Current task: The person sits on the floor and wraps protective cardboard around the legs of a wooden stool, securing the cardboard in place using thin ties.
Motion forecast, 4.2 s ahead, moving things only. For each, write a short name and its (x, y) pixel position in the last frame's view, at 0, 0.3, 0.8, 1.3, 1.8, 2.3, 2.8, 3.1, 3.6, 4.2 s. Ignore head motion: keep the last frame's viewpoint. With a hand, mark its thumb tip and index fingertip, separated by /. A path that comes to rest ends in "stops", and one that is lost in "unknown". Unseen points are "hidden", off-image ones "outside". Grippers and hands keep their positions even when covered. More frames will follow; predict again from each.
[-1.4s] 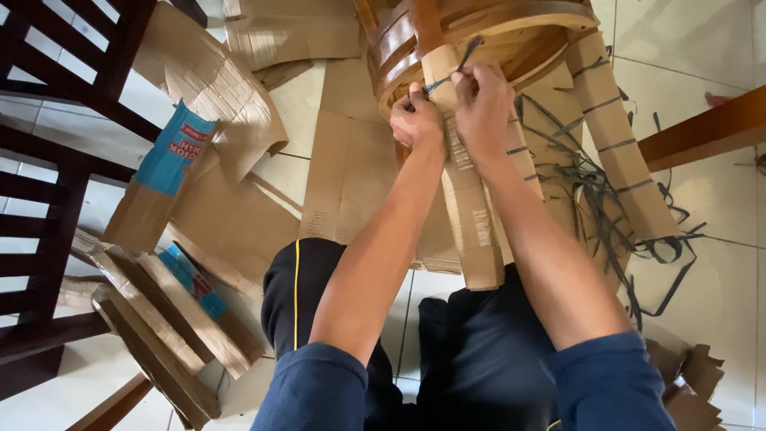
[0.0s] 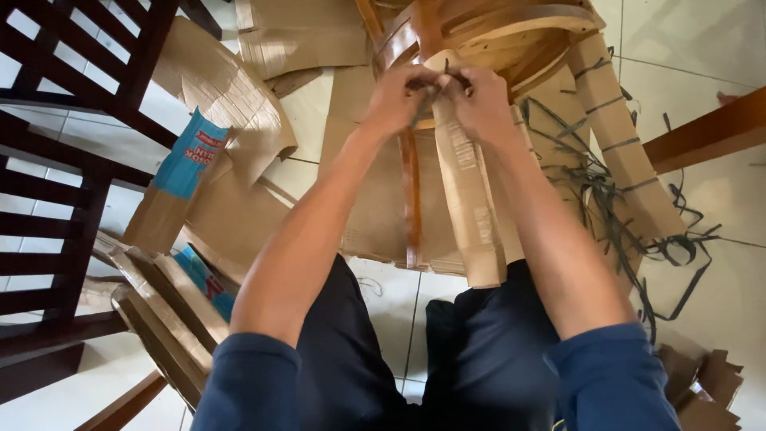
long folded brown cardboard strip: (466, 174) (465, 173) (468, 174) (467, 174) (466, 174) (465, 169) (467, 164) (467, 164) (454, 161) (449, 163)
short dark grey tie: (438, 84) (440, 82) (439, 85) (442, 95) (447, 92) (446, 80) (451, 80) stops
left hand: (431, 91)/(440, 80) (442, 88)/(437, 81) (441, 89)/(437, 84) (443, 87)/(437, 86) (443, 77)/(439, 89) (438, 69)/(440, 80) (435, 75)/(433, 69) (427, 100)/(418, 91) (471, 119)/(438, 128) (471, 129)/(439, 134)
right hand: (445, 77)/(442, 84) (445, 88)/(442, 84) (447, 87)/(440, 82) (451, 82)/(449, 61) (450, 78)/(457, 70) (456, 80)/(457, 61) (481, 107)/(484, 110) (487, 138)/(486, 141) (434, 165)/(465, 152) (435, 168)/(463, 158)

